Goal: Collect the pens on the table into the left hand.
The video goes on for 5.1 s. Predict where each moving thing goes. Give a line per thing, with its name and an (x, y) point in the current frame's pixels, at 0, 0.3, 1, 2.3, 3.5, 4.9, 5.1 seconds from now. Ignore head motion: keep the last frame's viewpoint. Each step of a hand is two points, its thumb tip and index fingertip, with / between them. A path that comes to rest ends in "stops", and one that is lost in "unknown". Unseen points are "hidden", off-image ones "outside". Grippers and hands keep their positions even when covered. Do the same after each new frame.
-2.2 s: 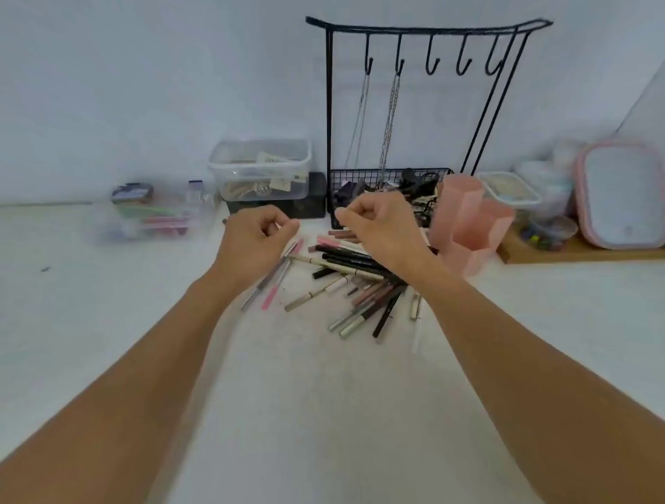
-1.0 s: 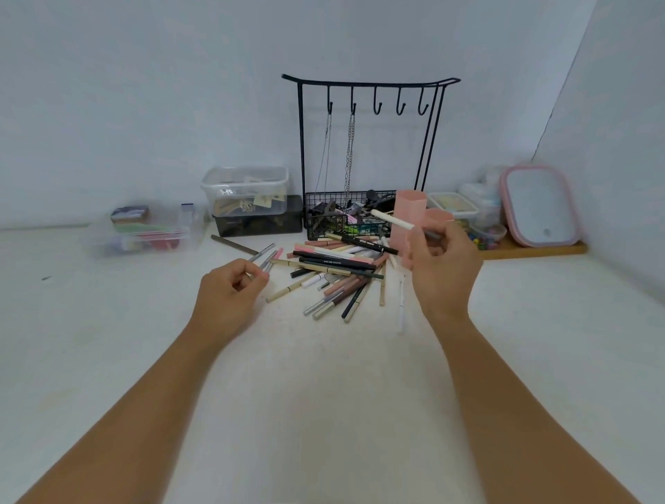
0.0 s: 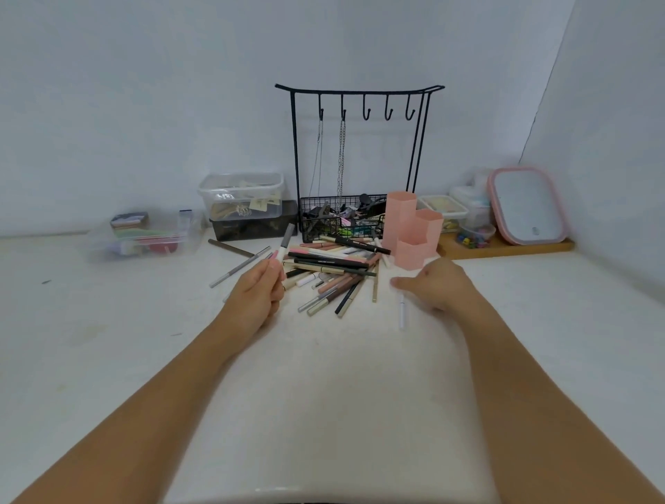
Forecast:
bundle of assorted pens: hidden hidden hidden (271, 247) (240, 236) (243, 243) (194, 236)
white pen with grey cap: (284, 245) (276, 244) (313, 269) (277, 242) hidden hidden hidden
thin white pen: (402, 306) (403, 297) (340, 273) (268, 244) (240, 231) hidden hidden
beige pen: (375, 282) (375, 282) hidden (396, 249) hidden hidden hidden
gold pen: (316, 268) (316, 268) (316, 268) (316, 268) (306, 266) (258, 230) (209, 221)
left hand: (275, 259)/(283, 282) (269, 258)/(277, 277) (309, 280)/(312, 292) (285, 257)/(274, 281) (250, 238)/(250, 263) (272, 245)/(265, 279) (225, 230)/(235, 270)
right hand: (387, 282)/(420, 283) (397, 279)/(411, 282) (320, 282)/(324, 260) (413, 223)/(414, 231) (334, 272)/(337, 262) (267, 295)/(261, 298) (271, 289)/(270, 290)

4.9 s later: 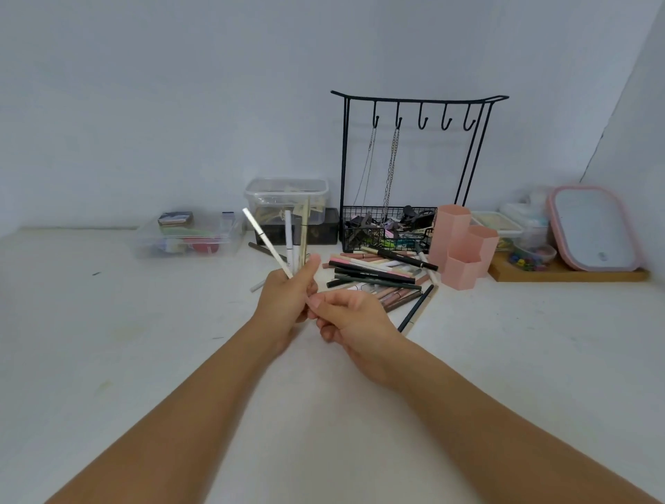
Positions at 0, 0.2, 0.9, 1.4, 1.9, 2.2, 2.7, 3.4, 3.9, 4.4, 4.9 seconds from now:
bundle of assorted pens: (291, 249) (242, 238) (222, 233) (211, 227) (258, 236) (250, 232) (220, 235) (248, 227) (262, 239) (232, 230) (227, 226)
gold pen: (303, 237) (255, 225) hidden hidden hidden hidden hidden hidden hidden hidden hidden
dark grey-brown pen: (261, 248) (261, 248) (259, 250) (256, 218) (251, 244) (250, 227) hidden hidden hidden hidden hidden
silver pen: (278, 271) (278, 271) (278, 271) (278, 271) (278, 271) (278, 271) (276, 290) (283, 232) (271, 247) hidden hidden
silver pen: (280, 284) (280, 284) (280, 284) (280, 284) (280, 284) (280, 284) (280, 284) (280, 284) (280, 284) (280, 294) (295, 237)
left hand: (320, 253)/(311, 289) (273, 235)/(280, 276) (247, 251)/(236, 267) (227, 224)/(251, 253) (278, 256)/(285, 268) (273, 247)/(271, 255) (242, 247)/(245, 265) (266, 233)/(272, 263) (289, 249)/(280, 273) (259, 243)/(243, 270) (245, 226)/(244, 266)
right hand: (312, 306)/(306, 308) (316, 299)/(315, 300) (291, 259)/(296, 253) (281, 250)/(277, 256) (297, 241)/(293, 242) (281, 241)/(277, 215) (284, 284)/(274, 278) (291, 213)/(291, 194) (277, 232)/(278, 199) (289, 292)/(279, 282) (295, 233)/(291, 230)

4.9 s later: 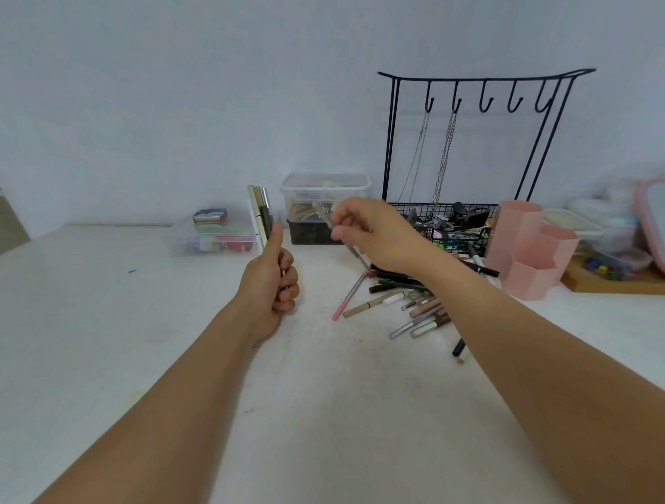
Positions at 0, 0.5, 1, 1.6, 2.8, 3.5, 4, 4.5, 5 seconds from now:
bundle of assorted pens: (264, 223) (296, 234) (302, 232) (281, 231) (317, 240) (353, 237) (357, 240) (395, 252) (393, 253)
silver pen: (343, 237) (322, 246) (314, 226) hidden hidden hidden hidden hidden hidden
pen with pink cap: (351, 294) (351, 294) (351, 294) (344, 305) (329, 232) (368, 221) (374, 227) (416, 241) (404, 242)
dark green pen: hidden hidden hidden hidden (434, 317) (427, 317) (456, 247) (432, 237) (414, 249)
left hand: (282, 223)/(281, 267) (311, 234)/(319, 274) (330, 249)/(305, 278) (312, 243)/(295, 273) (343, 259)/(321, 275) (384, 242)/(371, 282) (396, 258)/(378, 287) (446, 294)/(417, 292) (428, 286)/(430, 295)
right hand: (337, 231)/(332, 228) (321, 226)/(319, 193) (317, 229)/(323, 180) (350, 293)/(342, 298) (346, 225)/(346, 220) (452, 314)/(444, 309) (450, 272)/(449, 268) (417, 275)/(415, 264) (406, 279)/(405, 286)

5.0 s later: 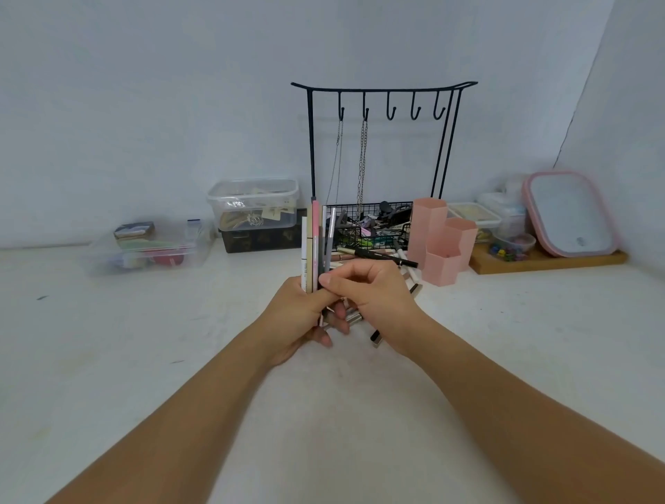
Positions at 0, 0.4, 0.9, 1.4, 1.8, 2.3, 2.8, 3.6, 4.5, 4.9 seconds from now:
bundle of assorted pens: (314, 255) (287, 237) (278, 240) (262, 230) (285, 233) (270, 238) (273, 240) (290, 241) (351, 256) (298, 247)
pen with pink cap: (315, 244) (283, 229) hidden hidden hidden hidden hidden hidden hidden hidden
dark green pen: (327, 249) (297, 225) (288, 232) (268, 219) (296, 219) (283, 226) hidden hidden hidden hidden
black pen: (350, 275) (352, 275) (350, 250) (327, 226) (271, 242) (266, 227) (279, 231) hidden hidden hidden
black pen: hidden (339, 276) (339, 276) (339, 276) (342, 275) (345, 275) (343, 237) (288, 235) hidden hidden
slim black pen: (375, 336) (375, 336) (375, 336) (375, 336) (375, 336) (375, 336) (375, 336) hidden hidden (391, 319)
left hand: (347, 282)/(350, 291) (323, 249)/(309, 282) (314, 255)/(324, 270) (315, 245)/(311, 243) (338, 254)/(332, 275) (313, 259)/(311, 276) (317, 248)/(314, 284) (330, 266)/(332, 283) (346, 295)/(361, 294) (342, 256)/(339, 275)
right hand: (325, 278)/(325, 285) (379, 280)/(381, 268) (382, 258)/(381, 251) (367, 251)/(361, 254) (329, 274)/(323, 283) (369, 279)/(369, 266) (375, 257)/(368, 254) (321, 296)/(323, 291) (314, 265)/(314, 276) (398, 319)/(388, 314)

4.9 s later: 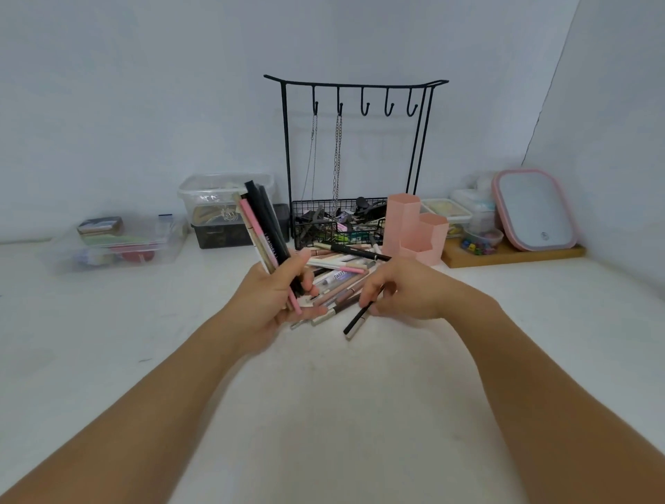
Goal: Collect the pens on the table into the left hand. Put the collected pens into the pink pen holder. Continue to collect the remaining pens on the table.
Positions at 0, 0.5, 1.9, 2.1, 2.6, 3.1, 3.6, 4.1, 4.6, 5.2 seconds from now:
bundle of assorted pens: (270, 241) (280, 242) (369, 272) (412, 231) (439, 249) (504, 204) (470, 195) (452, 217) (457, 215) (457, 215)
pink pen holder: (414, 231) (414, 231) (414, 231) (414, 231) (416, 261) (423, 253) (423, 253) (416, 253) (422, 248) (425, 241)
slim black pen: (363, 312) (289, 235) hidden hidden hidden hidden hidden hidden hidden hidden
left hand: (315, 250)/(312, 269) (326, 264)/(317, 270) (307, 292)/(319, 282) (305, 295)/(321, 287) (314, 300)/(328, 294) (329, 297)/(331, 297) (327, 297)/(330, 297) (326, 296)/(330, 295) (355, 341)/(340, 304) (311, 276)/(306, 284)
right hand: (371, 312)/(362, 307) (359, 298)/(353, 294) (334, 270)/(343, 282) (386, 227)/(392, 235) (418, 251)/(423, 243) (486, 178)/(487, 187) (450, 183)/(446, 193) (423, 211)/(418, 221) (422, 240)/(432, 215) (350, 242)/(346, 235)

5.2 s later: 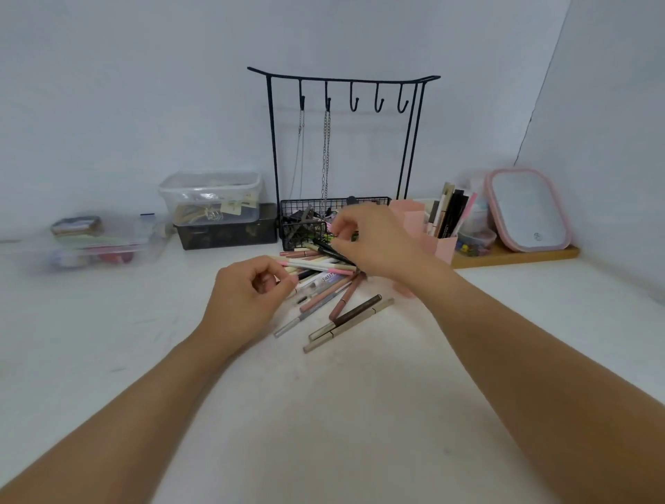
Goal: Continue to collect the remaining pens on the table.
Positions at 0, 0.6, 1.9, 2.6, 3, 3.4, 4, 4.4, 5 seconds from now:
black pen with gold band: (338, 256) (338, 256) (239, 240) (244, 234) (242, 230) (257, 231) (244, 226) (249, 230) (253, 231)
white pen with grey cap: hidden hidden (365, 260) (361, 254) (296, 212) (263, 240) (251, 228) (256, 233) (262, 234)
brown pen with silver cap: (346, 317) (346, 317) (346, 317) (346, 317) (346, 317) (346, 317) (346, 317) (341, 326) (289, 240)
left hand: (295, 278)/(290, 287) (290, 275)/(287, 283) (256, 244)/(280, 266) (263, 246)/(270, 268) (270, 245)/(280, 258) (284, 249)/(297, 256) (271, 243)/(260, 274) (275, 245)/(259, 278) (296, 259)/(285, 269)
right hand: (337, 243)/(333, 235) (361, 266)/(357, 265) (284, 276)/(292, 285) (378, 266)/(370, 265) (312, 240)/(318, 253) (279, 279)/(283, 286) (363, 319)/(352, 307) (363, 319)/(356, 307) (296, 263)/(298, 264)

